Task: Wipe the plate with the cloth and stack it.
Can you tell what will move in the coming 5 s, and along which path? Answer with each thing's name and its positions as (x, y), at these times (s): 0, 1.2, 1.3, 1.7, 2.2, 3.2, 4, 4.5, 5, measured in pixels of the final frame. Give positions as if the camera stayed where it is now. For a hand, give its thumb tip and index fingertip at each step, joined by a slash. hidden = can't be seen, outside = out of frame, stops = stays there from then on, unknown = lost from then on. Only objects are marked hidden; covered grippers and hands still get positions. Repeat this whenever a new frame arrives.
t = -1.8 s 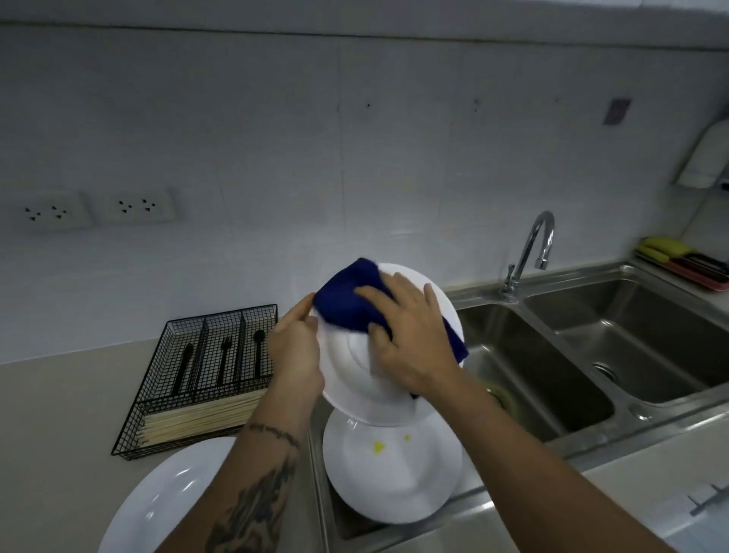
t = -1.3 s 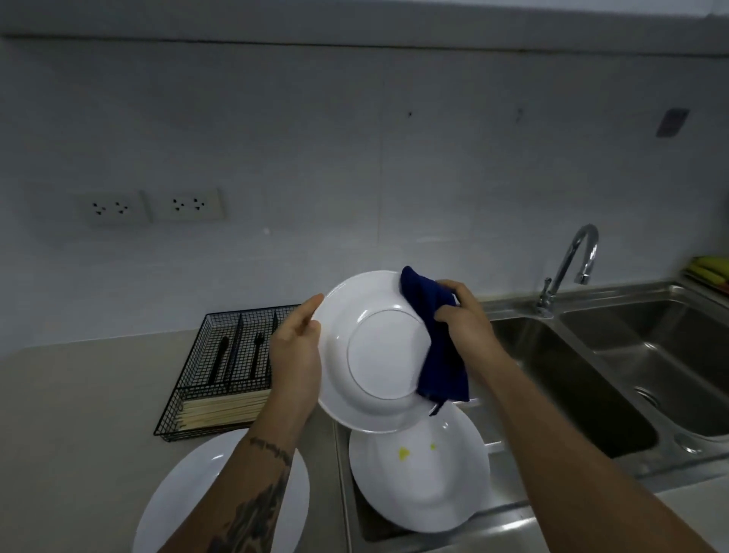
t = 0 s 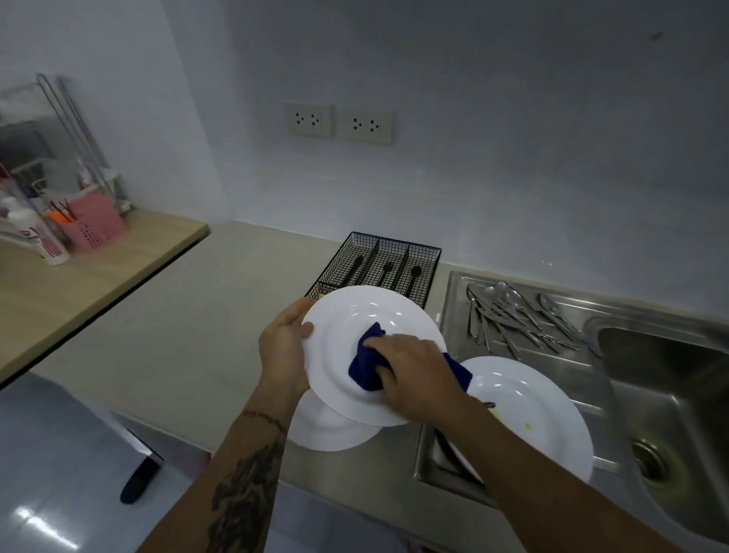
blue cloth: (376, 359) (354, 369) (368, 365) (454, 367) (534, 388) (543, 417) (536, 419) (537, 418) (527, 409)
white plate: (371, 355) (315, 374) (313, 374) (319, 380) (336, 386) (329, 378) stops
white plate: (524, 422) (524, 422) (524, 422) (524, 422) (524, 422) (516, 424) (514, 425) (516, 427) (506, 411)
left hand: (313, 332)/(310, 302) (266, 363)/(263, 335) (260, 365)/(260, 337) (260, 368)/(270, 344) (310, 357)/(312, 333) (453, 391)/(460, 373) (467, 396)/(454, 380) (467, 391)/(453, 374) (458, 363)/(466, 340)
right hand: (383, 366)/(367, 345) (376, 366)/(351, 345) (391, 360)/(367, 340) (476, 358)/(452, 331) (560, 383)/(527, 356) (546, 438)/(540, 398) (540, 445)/(537, 404) (544, 446)/(541, 404) (536, 435)/(532, 393)

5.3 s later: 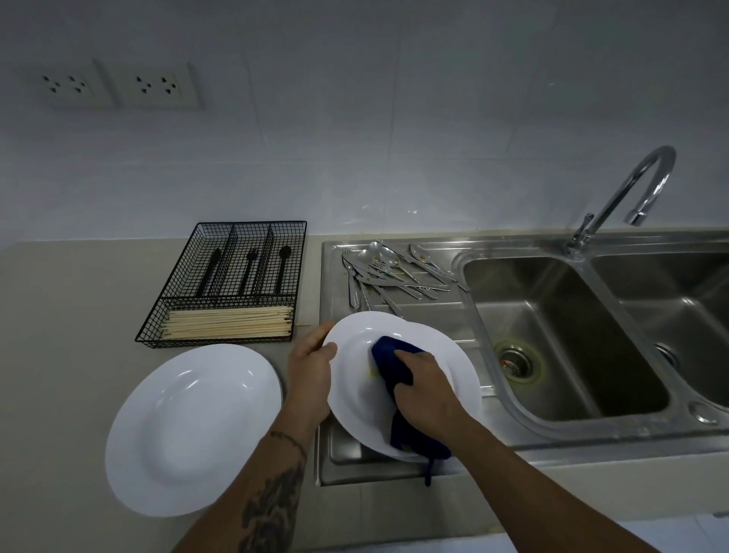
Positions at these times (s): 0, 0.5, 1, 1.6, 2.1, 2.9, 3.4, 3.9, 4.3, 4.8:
blue cloth: (395, 374) (421, 303) (434, 281) (427, 241) (443, 265) (416, 269) (457, 270) (414, 233) (466, 265) (472, 299)
white plate: (388, 385) (426, 349) (414, 316) (414, 314) (398, 324) (442, 317) (409, 279) (436, 296) (415, 301) (418, 330)
left hand: (335, 350)/(341, 322) (357, 313)/(361, 283) (350, 282)/(355, 247) (347, 256)/(355, 220) (322, 265)/(332, 227) (370, 260)/(378, 223) (341, 246)/(345, 206) (365, 246)/(368, 206) (342, 249)/(349, 211) (360, 261)/(378, 222)
right hand: (400, 387)/(395, 348) (416, 327)/(428, 286) (438, 314)/(440, 259) (422, 275)/(434, 212) (435, 259)/(456, 200) (417, 309)/(423, 252) (486, 307)/(472, 250) (421, 274)/(431, 208) (461, 254)/(491, 196) (475, 301)/(513, 251)

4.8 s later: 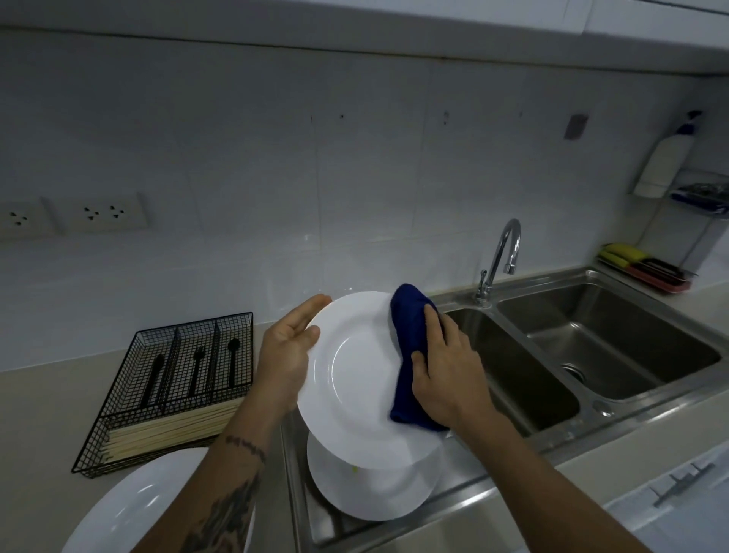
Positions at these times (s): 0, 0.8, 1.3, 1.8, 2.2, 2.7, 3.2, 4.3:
blue cloth: (410, 348) (395, 314) (396, 317) (388, 318) (384, 382) (374, 305) (405, 336) (422, 329)
white plate: (374, 380) (393, 379) (384, 381) (361, 345) (350, 326) (384, 359) (367, 346) (377, 364)
left hand: (316, 333)/(326, 299) (333, 325)/(342, 290) (332, 327)/(336, 293) (306, 309)/(336, 323) (299, 328)/(286, 299) (343, 327)/(345, 292) (322, 327)/(318, 293) (316, 318)/(327, 291)
right hand: (412, 349)/(430, 305) (379, 330)/(409, 278) (397, 337)/(408, 283) (405, 343)/(402, 293) (412, 397)/(384, 363) (376, 324)/(378, 279) (397, 314)/(402, 282) (406, 297)/(390, 280)

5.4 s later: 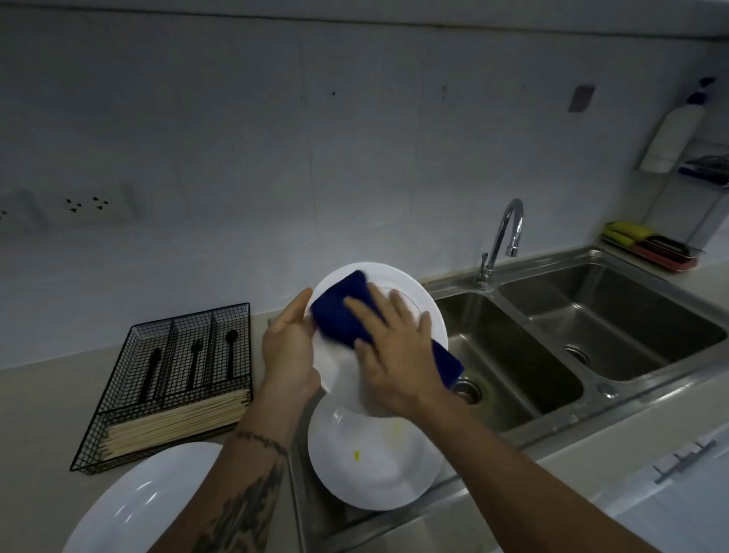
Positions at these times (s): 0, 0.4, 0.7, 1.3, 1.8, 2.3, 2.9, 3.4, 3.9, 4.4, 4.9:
blue cloth: (351, 316) (415, 337) (414, 307) (407, 281) (379, 299) (339, 299) (413, 271) (396, 300) (385, 309) (363, 371) (290, 445)
white plate: (377, 339) (366, 340) (371, 349) (389, 347) (382, 356) (375, 325) (372, 324) (359, 349) (334, 334) (280, 387) (173, 503)
left hand: (315, 320)/(312, 289) (310, 338)/(301, 303) (306, 308)/(308, 277) (324, 307)/(326, 273) (321, 316)/(325, 286) (316, 297)/(309, 273) (305, 301)/(304, 272) (293, 317)/(290, 285) (266, 323)/(274, 300) (210, 391)/(207, 369) (70, 540)/(45, 503)
right hand: (361, 336)/(353, 294) (415, 299)/(416, 280) (404, 289)/(392, 271) (407, 269)/(390, 252) (378, 321)/(382, 272) (348, 325)/(335, 281) (430, 281)/(417, 251) (389, 292)/(381, 265) (392, 322)/(382, 286) (381, 372)/(360, 359) (289, 429)/(262, 409)

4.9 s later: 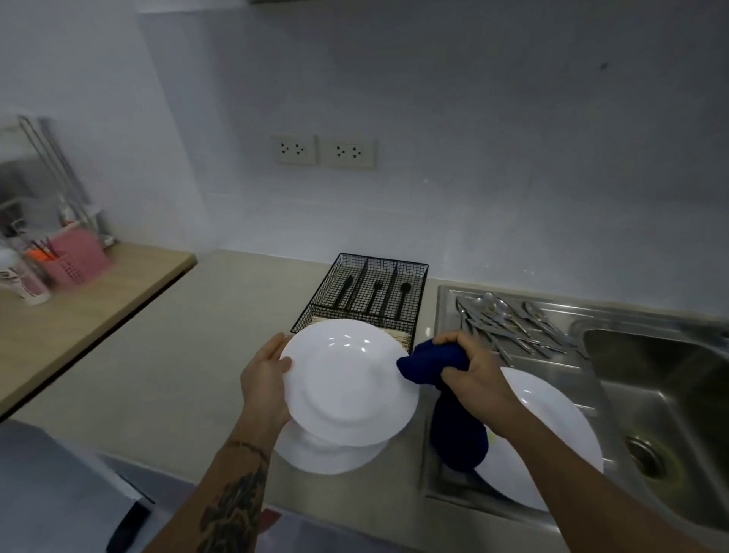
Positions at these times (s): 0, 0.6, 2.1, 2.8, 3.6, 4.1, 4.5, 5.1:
blue cloth: (444, 388) (385, 398) (504, 411) (528, 402) (523, 358) (516, 314) (582, 320) (621, 309)
white plate: (350, 381) (312, 403) (345, 356) stops
white plate: (535, 437) (535, 437) (528, 432) (534, 414) (538, 389) (552, 339) (539, 334) (562, 345)
left hand: (291, 368)/(284, 340) (258, 395)/(259, 365) (456, 409)/(458, 384) (469, 390)/(480, 358) (486, 345)/(494, 315) (494, 298)/(503, 270) (488, 288)/(485, 257) (514, 288)/(531, 257)
right hand: (447, 375)/(432, 347) (383, 401)/(375, 365) (508, 456)/(516, 426) (536, 450)/(529, 394) (522, 386)/(527, 348) (510, 337)/(516, 298) (575, 320)/(608, 277) (617, 327)/(642, 277)

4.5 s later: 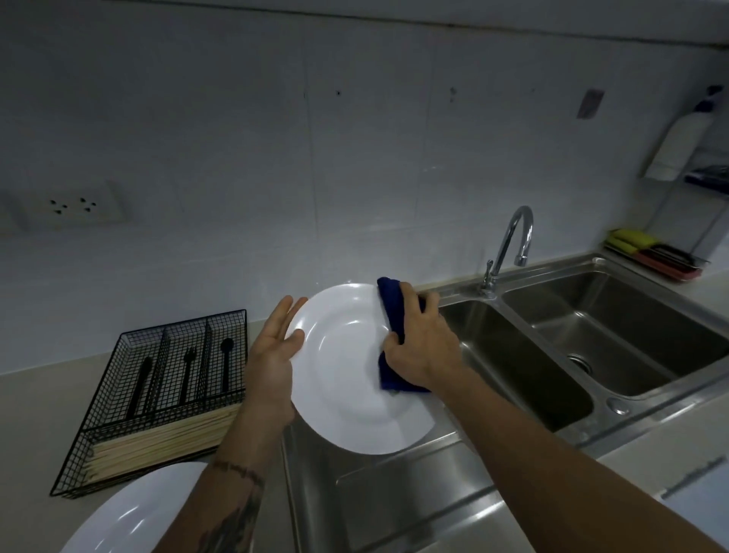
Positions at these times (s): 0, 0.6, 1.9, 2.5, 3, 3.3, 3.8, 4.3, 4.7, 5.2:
blue cloth: (394, 331) (418, 312) (406, 331) (404, 338) (408, 349) (416, 340) (413, 363) (415, 342) (423, 334) (419, 345)
white plate: (363, 368) (386, 373) (373, 337) (348, 334) (352, 342) (360, 320) (352, 320) (379, 337) (390, 351) (393, 354)
left hand: (304, 333)/(291, 299) (328, 325)/(333, 288) (316, 306)/(314, 272) (291, 312)/(276, 273) (297, 312)/(292, 275) (293, 301)/(298, 284) (301, 312)/(297, 303) (329, 303)/(332, 280) (339, 310)/(344, 284) (346, 324)/(356, 295)
right hand: (390, 334)/(401, 285) (420, 330)/(423, 279) (417, 366)/(405, 312) (397, 305)/(409, 279) (397, 304)/(406, 275) (414, 305)/(423, 280) (419, 369)/(404, 344) (411, 319)/(404, 282) (428, 275)/(422, 272) (421, 291)/(412, 273)

